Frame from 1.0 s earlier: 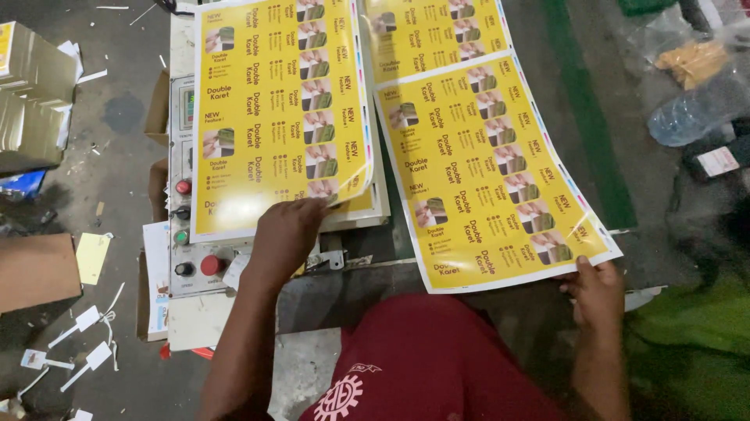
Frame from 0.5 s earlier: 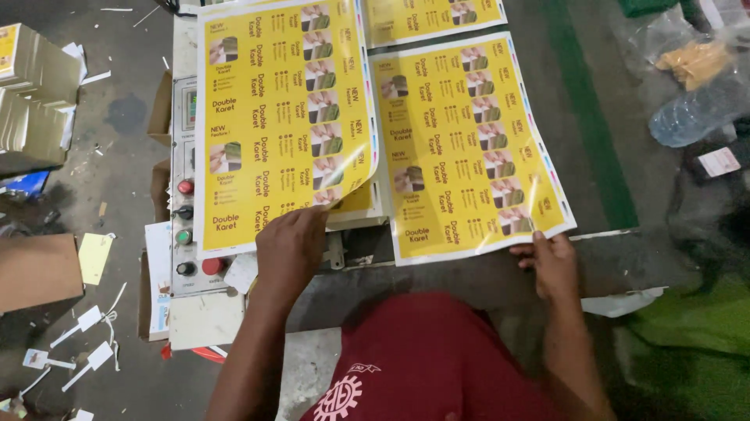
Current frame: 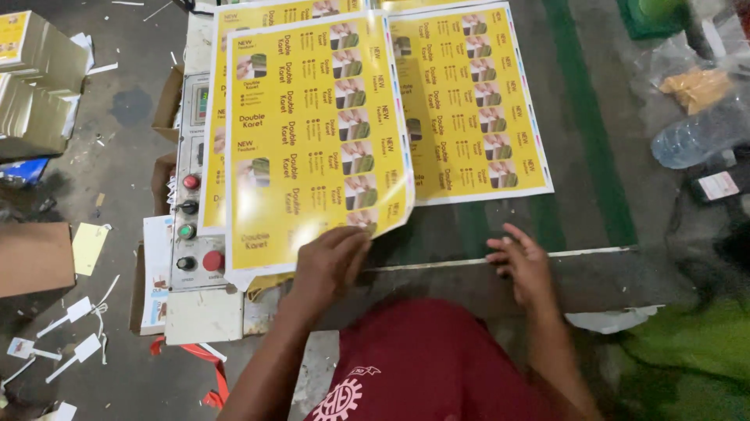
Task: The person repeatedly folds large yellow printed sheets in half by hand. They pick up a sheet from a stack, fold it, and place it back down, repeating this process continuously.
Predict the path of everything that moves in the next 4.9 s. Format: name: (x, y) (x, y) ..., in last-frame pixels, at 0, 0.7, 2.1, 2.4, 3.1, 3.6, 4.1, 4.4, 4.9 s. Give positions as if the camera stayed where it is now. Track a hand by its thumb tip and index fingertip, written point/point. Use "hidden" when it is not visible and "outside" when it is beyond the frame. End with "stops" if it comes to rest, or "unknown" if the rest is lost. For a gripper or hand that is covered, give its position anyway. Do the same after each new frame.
yellow printed sheet: (314, 143) (443, 156) (437, 28) (437, 28) (437, 28) (437, 28) (437, 28) hidden hidden
yellow printed sheet: (218, 123) (218, 123) (308, 142) (351, 167) (476, 172) (480, 175) (457, 115) stops
yellow printed sheet: hidden hidden (207, 129) (207, 129) (207, 129) (293, 116) (292, 133) (337, 162) (430, 167)
left hand: (368, 247)/(367, 241) (361, 227)/(355, 204) (365, 247)/(365, 238) (449, 273)/(446, 264) (345, 232)/(319, 200) (318, 210)/(316, 207) (333, 231)/(338, 224) (422, 259)/(422, 250) (366, 220)/(366, 204)
right hand: (507, 241)/(509, 227) (540, 244)/(536, 242) (498, 242)/(498, 227) (469, 259)/(463, 249) (577, 267)/(576, 256) (564, 266)/(562, 264) (538, 238)/(549, 227) (460, 266)/(454, 249) (534, 251)/(532, 245)

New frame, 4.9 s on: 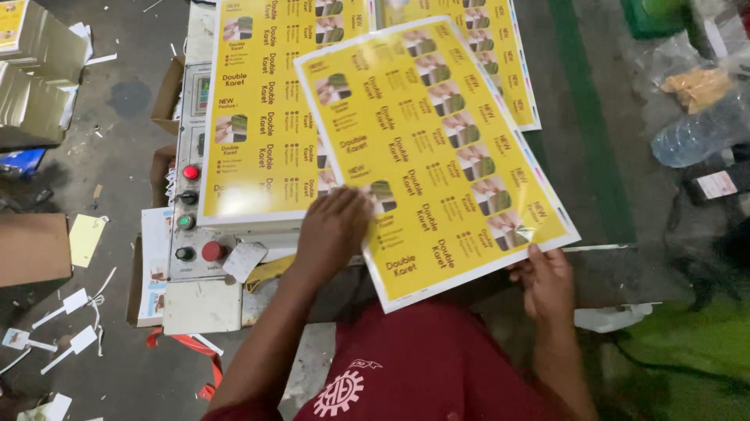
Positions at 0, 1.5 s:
yellow printed sheet: (434, 161) (462, 104)
yellow printed sheet: (267, 115) (286, 108)
left hand: (368, 215)/(368, 199) (304, 194)/(301, 196)
right hand: (534, 248)/(531, 242) (520, 237)/(522, 223)

